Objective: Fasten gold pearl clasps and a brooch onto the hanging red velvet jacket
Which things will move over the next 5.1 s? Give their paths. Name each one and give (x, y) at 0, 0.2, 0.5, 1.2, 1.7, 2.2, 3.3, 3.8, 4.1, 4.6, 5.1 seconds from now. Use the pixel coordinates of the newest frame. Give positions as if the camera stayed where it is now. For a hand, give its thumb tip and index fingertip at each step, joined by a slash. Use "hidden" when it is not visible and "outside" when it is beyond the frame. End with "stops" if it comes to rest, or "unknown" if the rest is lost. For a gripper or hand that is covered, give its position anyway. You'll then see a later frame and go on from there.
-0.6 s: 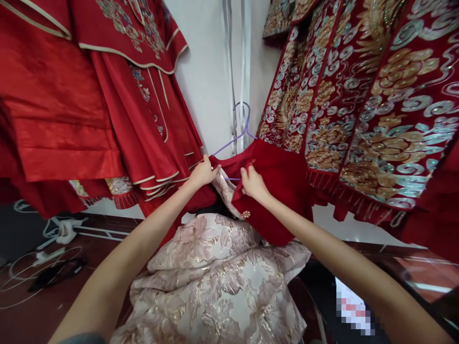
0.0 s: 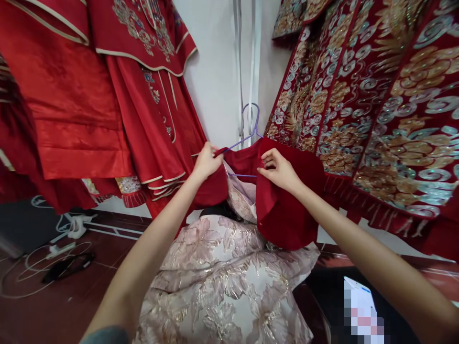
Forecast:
red velvet jacket with gold clasps: (271, 186) (265, 187) (267, 189) (264, 191) (263, 191) (263, 193) (263, 187) stops
left hand: (224, 158)/(220, 152) (260, 171)/(258, 164) (249, 175)/(251, 165) (249, 179)/(254, 173) (255, 177)/(254, 175) (253, 176)/(257, 178) (245, 189)/(247, 187) (231, 195)/(232, 191) (231, 195)/(233, 190) (235, 192)/(235, 187) (236, 191)/(236, 189)
right hand: (260, 170)/(264, 161) (265, 174)/(268, 166) (267, 180)/(267, 171) (263, 174)/(258, 171) (262, 174)/(258, 171) (261, 176)/(260, 163) (265, 215)/(265, 200) (247, 207)/(246, 199) (240, 194)/(240, 189) (239, 190)/(237, 187) (239, 188)/(237, 186)

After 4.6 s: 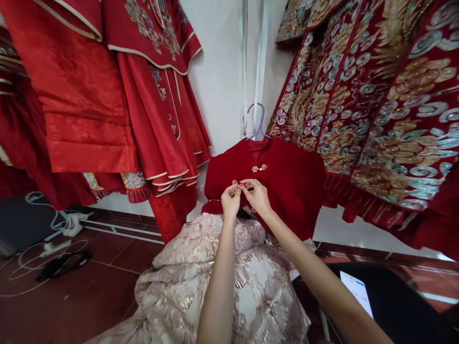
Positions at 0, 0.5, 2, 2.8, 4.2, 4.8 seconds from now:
left hand: (239, 188)/(238, 184) (240, 188)/(239, 186) (241, 220)/(240, 213) (242, 216)/(245, 214) stops
right hand: (243, 187)/(241, 183) (243, 185)/(241, 183) (246, 216)/(245, 213) (247, 213)/(245, 211) (255, 219)/(251, 212) (252, 220)/(250, 215)

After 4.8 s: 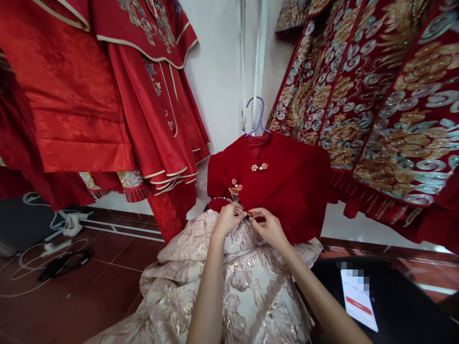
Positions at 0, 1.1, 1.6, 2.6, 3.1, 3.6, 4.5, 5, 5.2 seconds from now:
pink floral brocade dress: (234, 268) (234, 268) (234, 268) (234, 268) (234, 268) (234, 268) (234, 268) (251, 244) (244, 246)
red velvet jacket with gold clasps: (268, 183) (270, 181) (273, 181) (288, 183) (297, 184) (288, 165) (282, 163) (228, 193) (228, 193)
left hand: (244, 214)/(244, 212) (254, 188)/(254, 190) (240, 186)/(243, 184) (266, 170)/(264, 169) (264, 162)/(264, 162) (246, 166)/(242, 167) (226, 153)/(218, 158) unknown
right hand: (252, 218)/(250, 213) (268, 211)/(274, 207) (269, 210)/(273, 205) (287, 209)/(296, 200) (286, 181)/(287, 172) (267, 163)/(291, 153) (297, 152)/(311, 167) (318, 152)/(313, 154) unknown

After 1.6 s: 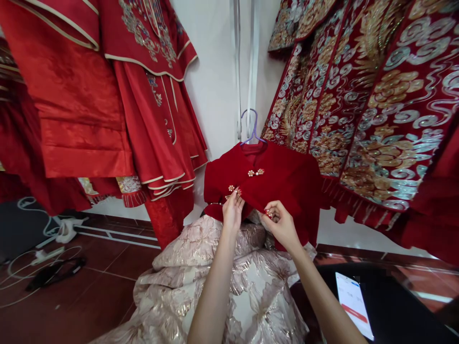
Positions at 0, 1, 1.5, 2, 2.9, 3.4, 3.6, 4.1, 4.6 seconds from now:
pink floral brocade dress: (237, 272) (237, 272) (237, 272) (237, 272) (237, 272) (244, 249) (240, 252) (246, 259) (248, 255)
red velvet jacket with gold clasps: (263, 187) (273, 189) (281, 190) (275, 173) (269, 171) (220, 198) stops
left hand: (235, 192)/(239, 189) (260, 177)/(258, 176) (258, 169)/(258, 169) (242, 173)/(238, 174) (222, 160)/(215, 165) unknown
right hand: (262, 216)/(267, 210) (279, 214)/(288, 206) (277, 187)/(278, 179) (261, 170)/(284, 161) (289, 160)/(302, 174) (309, 160)/(304, 162) unknown

